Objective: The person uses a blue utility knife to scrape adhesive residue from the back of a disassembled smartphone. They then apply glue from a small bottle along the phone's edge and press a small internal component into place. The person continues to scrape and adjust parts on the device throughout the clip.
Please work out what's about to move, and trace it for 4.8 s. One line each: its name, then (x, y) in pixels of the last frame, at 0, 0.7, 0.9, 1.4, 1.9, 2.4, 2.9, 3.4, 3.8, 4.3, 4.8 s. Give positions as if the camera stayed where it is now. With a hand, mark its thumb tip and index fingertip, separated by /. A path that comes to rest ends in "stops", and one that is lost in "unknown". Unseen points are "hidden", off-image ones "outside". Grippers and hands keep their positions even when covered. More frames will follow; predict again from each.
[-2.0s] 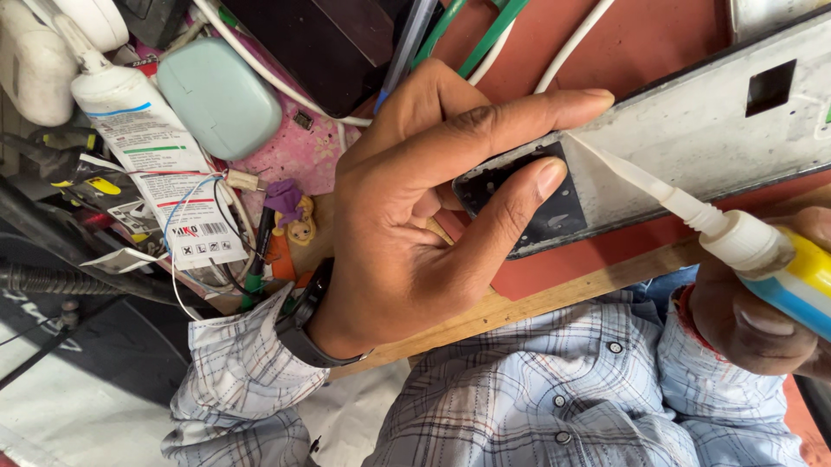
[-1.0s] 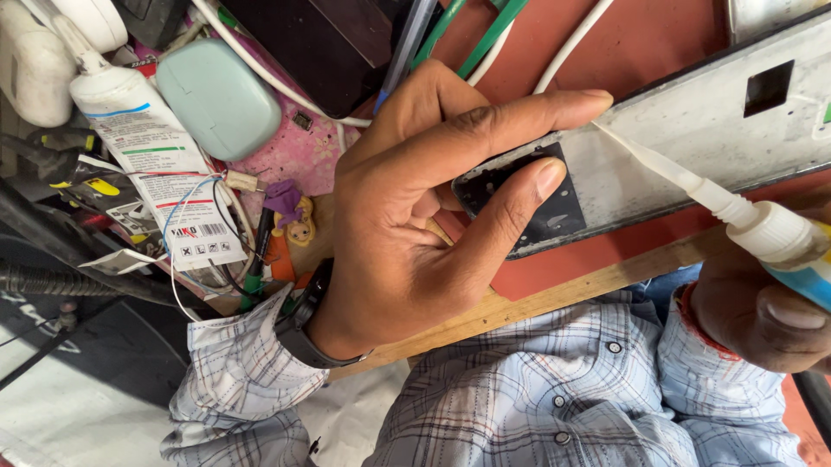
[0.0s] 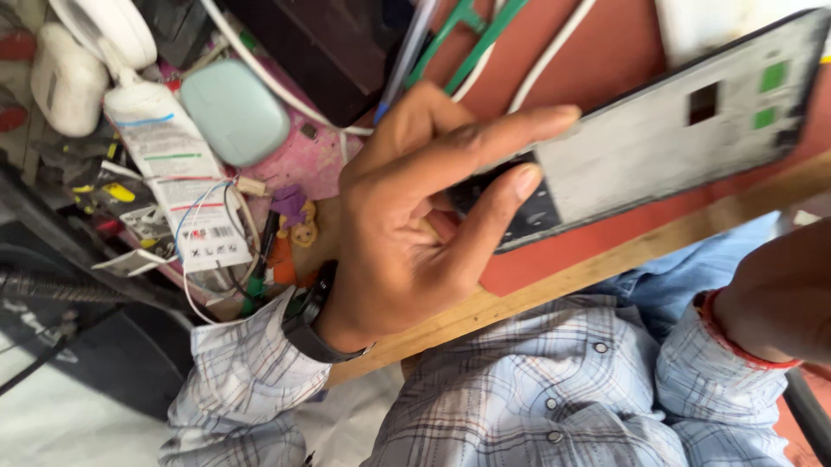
disassembled smartphone frame: (643, 140) (714, 306) (701, 301) (668, 295) (644, 282) (638, 277) (638, 279) (645, 288) (650, 287) (668, 279) (686, 280)
left hand: (527, 176)/(544, 126) (536, 320)/(637, 345) (535, 325)/(639, 355) (552, 335)/(631, 359) (562, 387)/(608, 337) (574, 353)/(568, 268) (581, 349)/(571, 253) (586, 354)/(575, 260) (591, 352)/(583, 268) (622, 364)/(625, 328) (648, 348)/(653, 326)
right hand: (683, 148)/(778, 88) outside outside (649, 309)/(747, 296) (636, 299)/(725, 304) (634, 296)/(745, 301) (640, 307)/(757, 318) (642, 310)/(731, 320) (770, 295)/(777, 313) (767, 289)/(777, 311) (779, 291)/(777, 313)

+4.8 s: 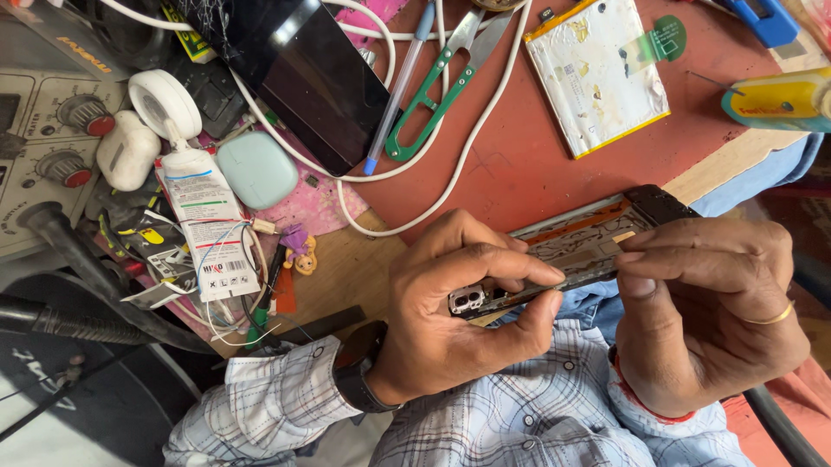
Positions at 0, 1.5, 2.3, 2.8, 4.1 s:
disassembled smartphone frame: (574, 249) (551, 253) (434, 275) (429, 268) (427, 274)
left hand: (556, 297)/(551, 275) (445, 265)/(498, 222) (256, 296)/(416, 204) (258, 305)/(424, 205) (279, 321)/(427, 199)
right hand: (633, 252)/(636, 268) (628, 186)/(649, 180) (536, 275)/(529, 266) (524, 272)/(518, 263) (516, 275)/(508, 267)

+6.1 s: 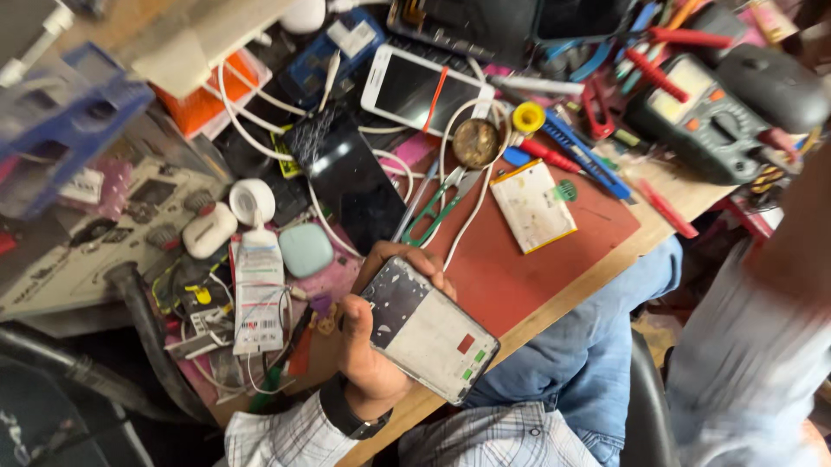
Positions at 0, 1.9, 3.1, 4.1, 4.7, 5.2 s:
disassembled smartphone frame: (428, 328) (490, 242) (482, 262) (490, 242) (462, 260) (539, 305)
blue utility knife: (584, 156) hidden (480, 360) (548, 325) (561, 299) (620, 215)
left hand: (345, 304)/(422, 273) (422, 260)/(470, 249) (456, 289)/(483, 269) (431, 284)/(470, 238) (481, 284)/(457, 221) (450, 265)/(527, 268)

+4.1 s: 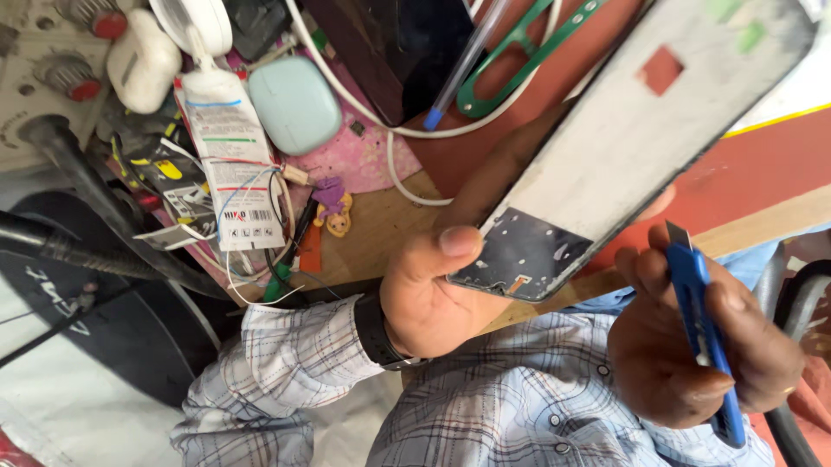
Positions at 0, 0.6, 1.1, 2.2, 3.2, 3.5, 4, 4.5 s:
disassembled smartphone frame: (630, 149) (551, 180) (694, 286) (628, 291) (614, 286) (625, 281) (616, 281) (600, 278)
blue utility knife: (704, 337) (747, 319) outside outside (723, 248) (682, 245) (666, 241) (653, 259)
left hand: (472, 245)/(578, 120) (586, 265)/(563, 92) (522, 218)/(701, 215) (599, 192)/(714, 188) (582, 211)/(667, 198) (586, 213)/(671, 181) (581, 209)/(670, 166) (580, 204)/(669, 169)
right hand: (669, 350)/(698, 302) (637, 315)/(714, 274) (825, 184)/outside outside (634, 239)/(708, 233) (657, 235)/(737, 258) (631, 230)/(714, 221) (629, 241)/(709, 227)

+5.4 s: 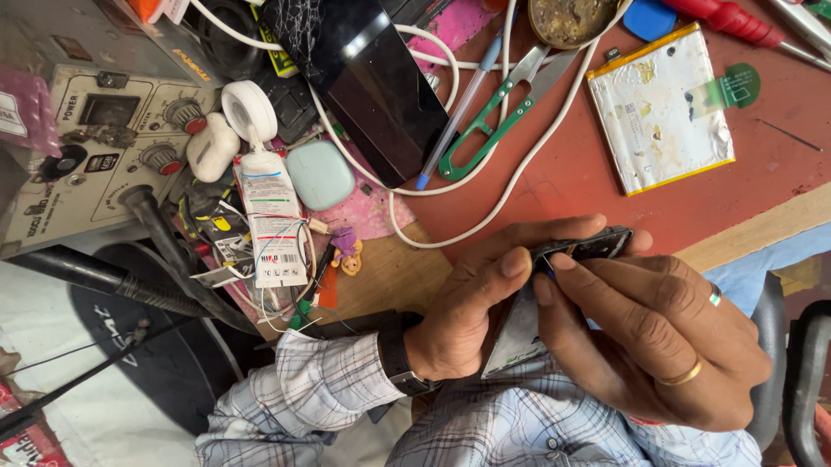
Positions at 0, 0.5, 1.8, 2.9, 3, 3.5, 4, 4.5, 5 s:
disassembled smartphone frame: (530, 309) (527, 311) (536, 308) (538, 311) (538, 311) (551, 304) (558, 300) (546, 303) (540, 302)
blue utility knife: (548, 269) hidden (554, 267) hidden hidden (608, 266) (651, 268) (553, 261) (550, 251)
left hand: (518, 257)/(586, 240) (520, 254)/(585, 242) (526, 253)/(590, 243) (522, 249)/(585, 240) (521, 247)/(585, 239) (515, 233)/(587, 231) (516, 225)/(600, 219) (518, 223)/(590, 228) (516, 224)/(591, 228)
right hand: (548, 273)/(582, 261) (539, 291)/(566, 280) (555, 274)/(585, 266) (569, 295)/(570, 289) (567, 292)/(566, 285) (595, 263)/(617, 224) (639, 274)/(659, 238) (601, 283)/(614, 265) (578, 262)/(591, 249)

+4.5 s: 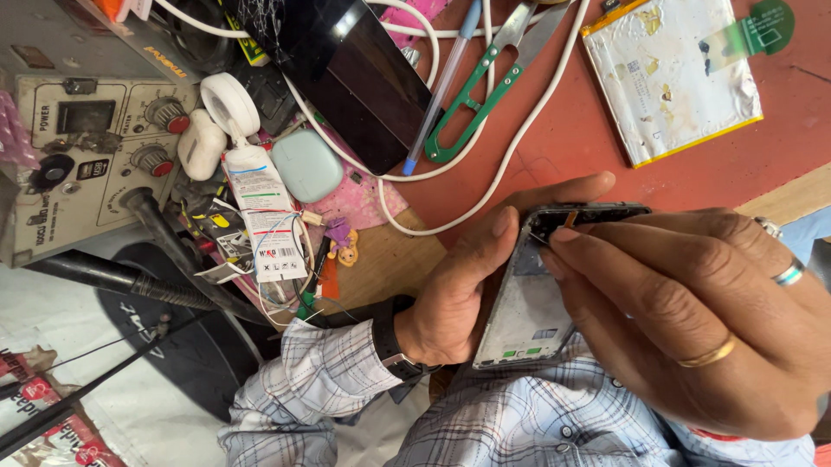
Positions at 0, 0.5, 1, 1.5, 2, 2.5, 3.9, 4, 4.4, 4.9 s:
disassembled smartphone frame: (536, 291) (530, 290) (528, 290) (528, 289) (525, 290) (526, 289) (548, 293) (541, 296) (496, 310) (479, 300)
blue utility knife: (544, 244) (536, 234) (540, 227) (538, 229) (538, 226) (544, 219) (673, 264) (626, 245) (771, 169) (771, 169)
left hand: (500, 204)/(588, 205) (498, 205)/(588, 205) (500, 209)/(591, 201) (498, 208)/(587, 200) (497, 206)/(584, 204) (497, 206)/(582, 200) (499, 217)/(584, 196) (499, 218)/(573, 202) (474, 216)/(535, 222) (449, 217)/(509, 196)
right hand: (598, 266)/(608, 248) (568, 245)/(576, 231) (560, 235)/(581, 224) (564, 246)/(575, 229) (559, 238)/(575, 225) (561, 231)/(585, 222) (603, 234)/(639, 203) (591, 251)/(598, 210) (568, 265)/(585, 261) (522, 283)/(511, 226)

